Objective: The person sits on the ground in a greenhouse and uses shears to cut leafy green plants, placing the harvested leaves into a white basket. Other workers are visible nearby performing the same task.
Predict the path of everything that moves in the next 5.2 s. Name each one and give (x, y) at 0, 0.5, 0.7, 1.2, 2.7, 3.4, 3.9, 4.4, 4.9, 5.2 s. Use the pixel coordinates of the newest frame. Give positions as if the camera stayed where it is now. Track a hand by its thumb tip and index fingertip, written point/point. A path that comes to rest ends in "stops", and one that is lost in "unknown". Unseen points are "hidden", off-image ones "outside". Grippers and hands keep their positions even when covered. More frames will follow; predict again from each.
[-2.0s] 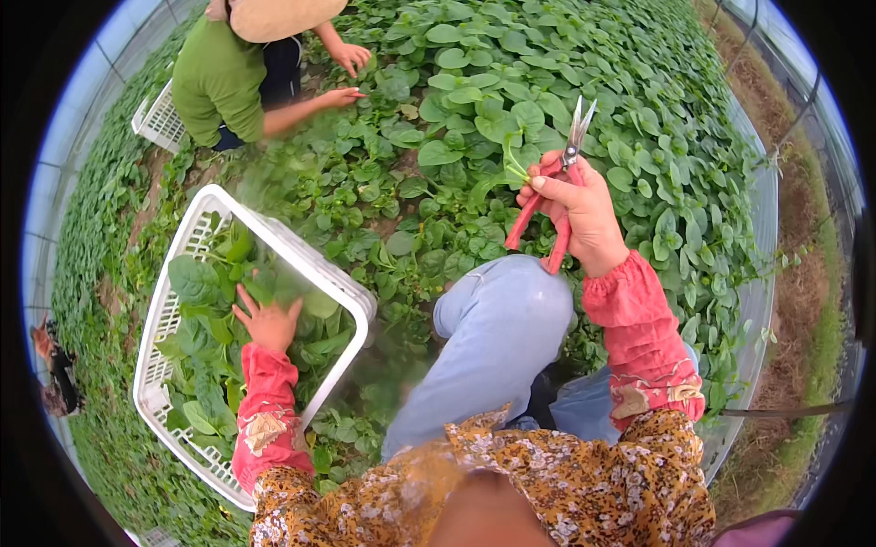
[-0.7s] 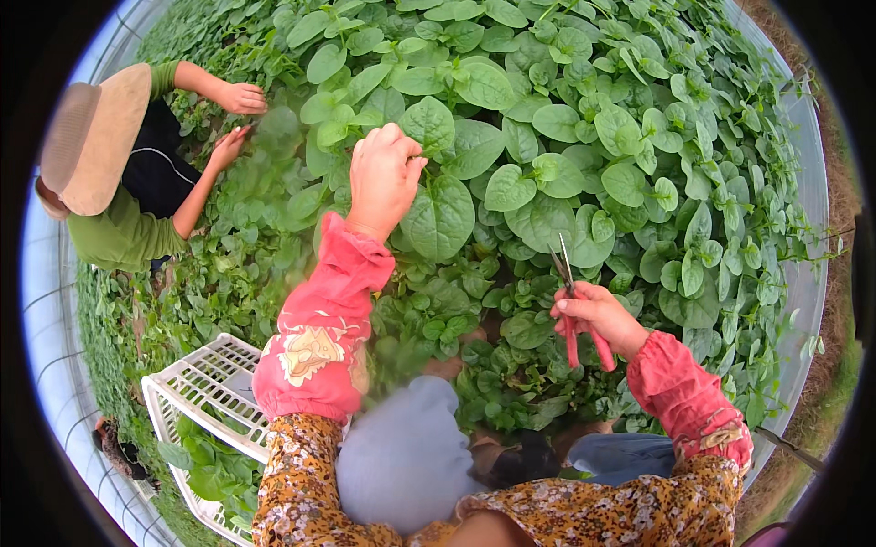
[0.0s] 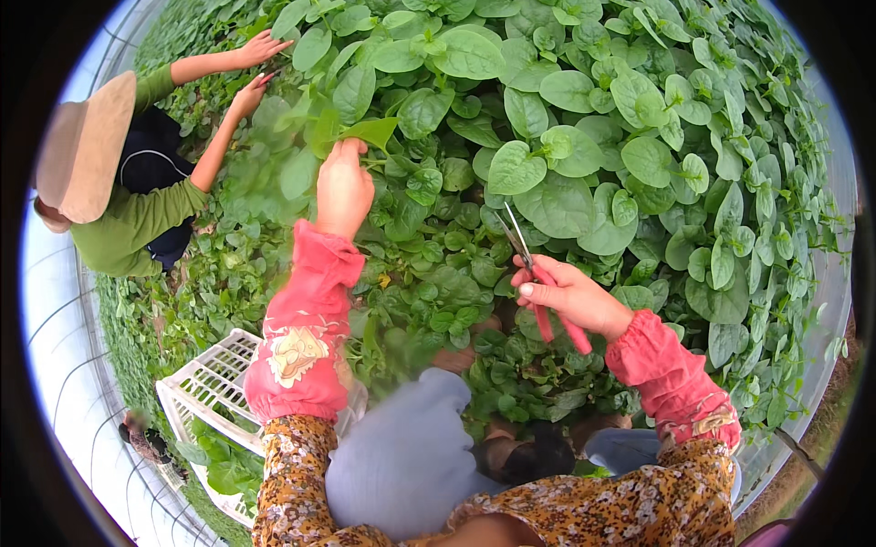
red-handled shears: (535, 280) (468, 229) (484, 225) (467, 240) (437, 273) (413, 259) (406, 245) (414, 258) (383, 248) (406, 247)
bunch of leafy greens: (359, 137) (365, 153) (329, 162) (410, 241) (371, 276) (351, 258) (341, 240) (339, 232) (335, 234) (330, 234)
left hand: (362, 168)/(360, 149) (385, 190)/(385, 179) (328, 191)/(322, 172) (415, 215)/(413, 178) (367, 256)/(368, 245) (349, 234)/(333, 231) (340, 239)/(332, 232) (327, 228)/(323, 212) (311, 220)/(306, 196) (308, 216)/(314, 200)
right hand: (522, 289)/(514, 269) (448, 203)/(452, 218) (473, 213)/(470, 222) (452, 246)/(466, 250) (422, 263)/(432, 279) (378, 246)/(396, 244) (387, 212)/(395, 232) (392, 230)/(393, 249) (369, 214)/(370, 233) (386, 219)/(386, 234)

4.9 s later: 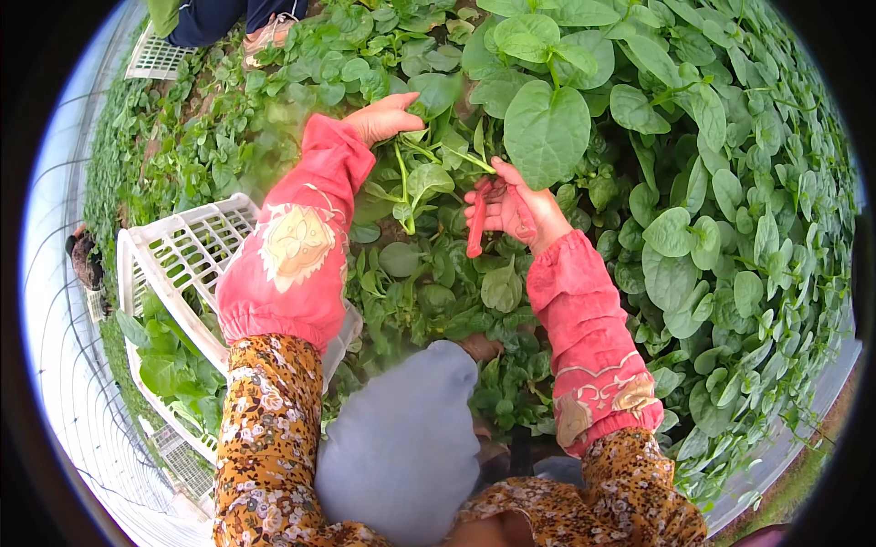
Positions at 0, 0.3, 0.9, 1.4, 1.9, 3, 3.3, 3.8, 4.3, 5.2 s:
red-handled shears: (487, 202) (513, 217) (528, 329) (542, 312) (457, 204) (552, 255) (546, 197) (572, 201) (540, 187) (545, 135)
bunch of leafy greens: (424, 150) (420, 147) (136, 376) (165, 360) stops
bunch of leafy greens: (545, 85) (545, 85) (545, 85) (545, 85) (545, 85) (533, 76) (480, 67) (456, 71) (490, 95) (506, 37)
left hand: (415, 123)/(417, 93) (412, 116)/(426, 103) (112, 346)/(112, 322) (226, 151)/(216, 132) (379, 108)/(369, 102) (544, 68)/(526, 38) (461, 61)/(458, 61) (416, 42)/(437, 50) (476, 111)/(498, 59) (503, 72)/(535, 47)
right hand: (498, 161)/(479, 178) (511, 177)/(497, 191) (530, 310)/(511, 314) (546, 299)/(525, 300) (460, 178)/(435, 196) (554, 238)/(534, 244) (555, 163)/(532, 179) (579, 177)/(559, 188) (539, 150)/(528, 174) (527, 109)/(534, 131)

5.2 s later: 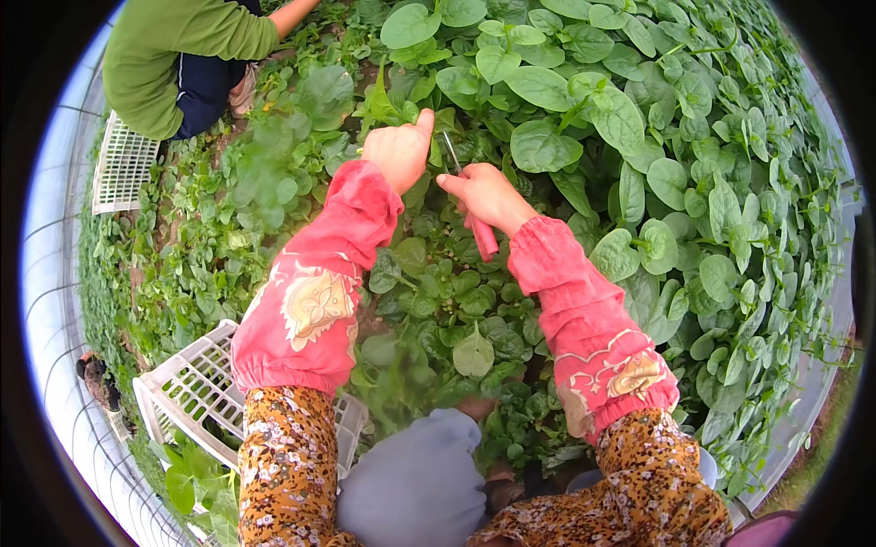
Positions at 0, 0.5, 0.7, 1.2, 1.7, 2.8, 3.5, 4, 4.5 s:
red-handled shears: (468, 198) (478, 191) (475, 183) (464, 191) (518, 332) (516, 353) (560, 295) (534, 217) (567, 254)
bunch of leafy greens: (394, 123) (398, 138) (398, 139) (401, 149) (175, 329) (206, 471) stops
bunch of leafy greens: hidden hidden hidden hidden hidden (573, 120) (573, 120) (517, 89) (504, 131)
left hand: (411, 149)/(432, 113) (388, 160)/(396, 147) (385, 169)/(395, 146) (388, 171)/(395, 151) (114, 331)/(113, 309) (393, 296)/(397, 272) (537, 219)/(582, 171) (521, 122)/(504, 113) (467, 146)/(471, 129)
right hand: (442, 181)/(458, 196) (464, 154)/(463, 178) (455, 153)/(462, 177) (447, 157)/(450, 185) (512, 318)/(503, 329) (510, 341)/(502, 350) (567, 271)/(546, 277) (553, 182)/(522, 200) (571, 237)/(548, 245)

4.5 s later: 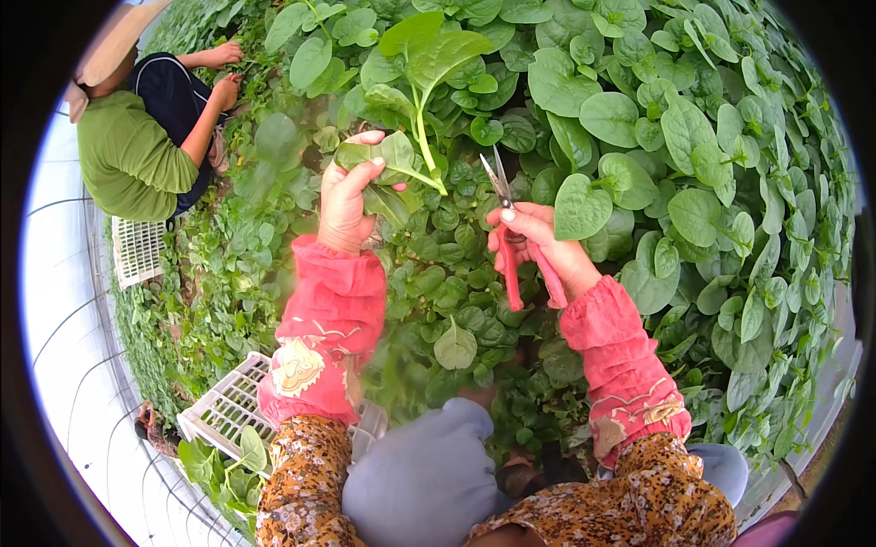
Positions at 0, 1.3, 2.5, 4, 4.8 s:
red-handled shears: (512, 230) (492, 300) (530, 204) (481, 177) (465, 173)
bunch of leafy greens: (404, 130) (406, 209) (452, 164) (424, 145) (384, 161)
left hand: (378, 156)/(381, 137) (411, 224)/(397, 214) (444, 182)/(450, 170) (394, 166)/(413, 136) (365, 193)/(377, 180)
right hand: (507, 212)/(493, 225) (472, 297)/(487, 309) (517, 187)/(514, 198) (457, 140)/(463, 165) (428, 145)/(450, 167)

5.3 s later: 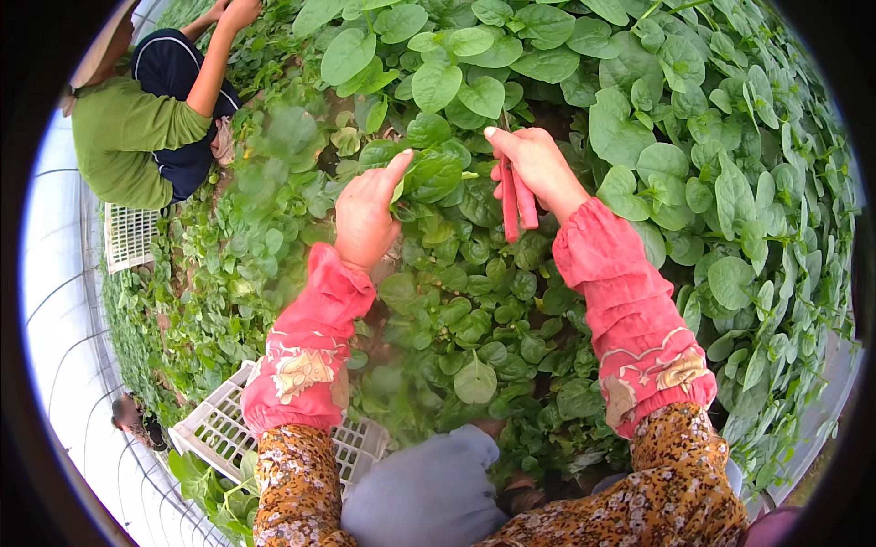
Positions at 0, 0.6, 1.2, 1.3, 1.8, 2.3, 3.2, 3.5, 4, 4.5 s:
red-handled shears: (512, 175) (495, 186) (570, 211) (568, 231) (614, 295) (562, 396) (595, 455) (609, 452) (645, 433) (262, 451)
white plastic basket: (246, 440) (246, 440) (246, 440) (246, 440) (246, 440) (246, 440) (246, 440) (246, 440) (273, 486) (279, 491)
bunch of leafy greens: (424, 171) (422, 149) (389, 185) (438, 188) (359, 204) (231, 486) (249, 444) (267, 453) stops
left hand: (387, 203)/(412, 154) (394, 174)/(407, 146) (373, 199)/(365, 170) (424, 210)/(425, 171) (326, 218)/(326, 190) (202, 498)/(193, 482) (277, 428)/(247, 406) (236, 457)/(227, 442) (260, 546)/outside (325, 545)/(327, 531)
right hand: (484, 137)/(494, 167) (468, 143)/(481, 177) (572, 180)/(554, 208) (566, 203)/(550, 228) (615, 276)/(594, 288) (558, 387)/(548, 386) (567, 421)/(554, 419) (581, 421)/(568, 417) (630, 435)/(624, 400) (256, 463)/(248, 442)

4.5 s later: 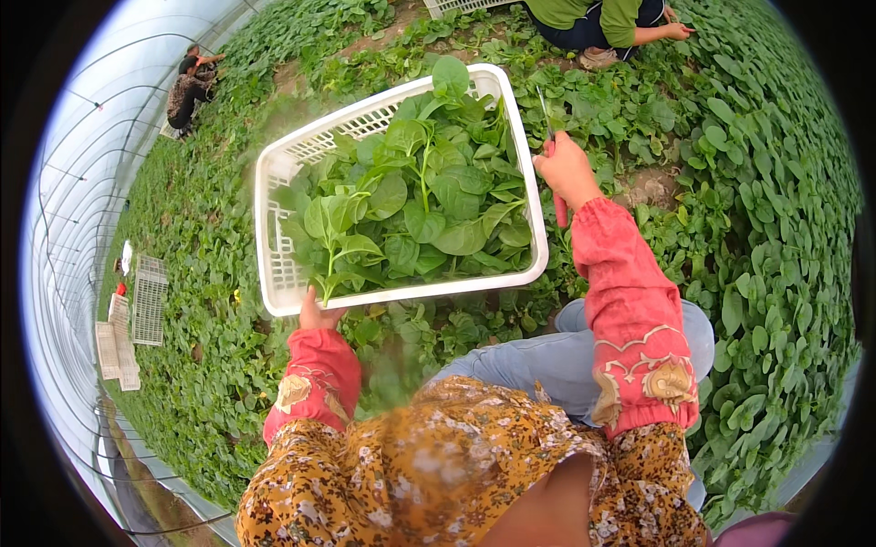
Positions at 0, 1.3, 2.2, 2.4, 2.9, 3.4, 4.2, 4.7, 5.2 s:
red-handled shears: (553, 157) (645, 270) (679, 383) (685, 367) (681, 404) (687, 362) (678, 376) (688, 360) (702, 361)
white plastic basket: (400, 194) (586, 128) (683, 188) stops
bunch of leafy greens: hidden hidden (760, 331) (760, 331) (760, 331) (733, 301) (748, 355) (738, 309) (742, 311)
left hand: (292, 288)/(304, 284) (511, 25)/(491, 18) (697, 301)/(698, 293) (687, 294)/(686, 287) (705, 371)/(722, 370) (710, 320)/(713, 315) (713, 366)/(727, 364) (715, 319)/(717, 319) (729, 311)/(734, 302)
right hand: (533, 154)/(542, 143) (647, 256)/(644, 251) (687, 374)/(679, 370) (691, 358)/(684, 357) (691, 394)/(687, 392) (706, 354)/(690, 353) (704, 360)/(694, 357) (707, 348)/(694, 350) (714, 348)/(704, 351)

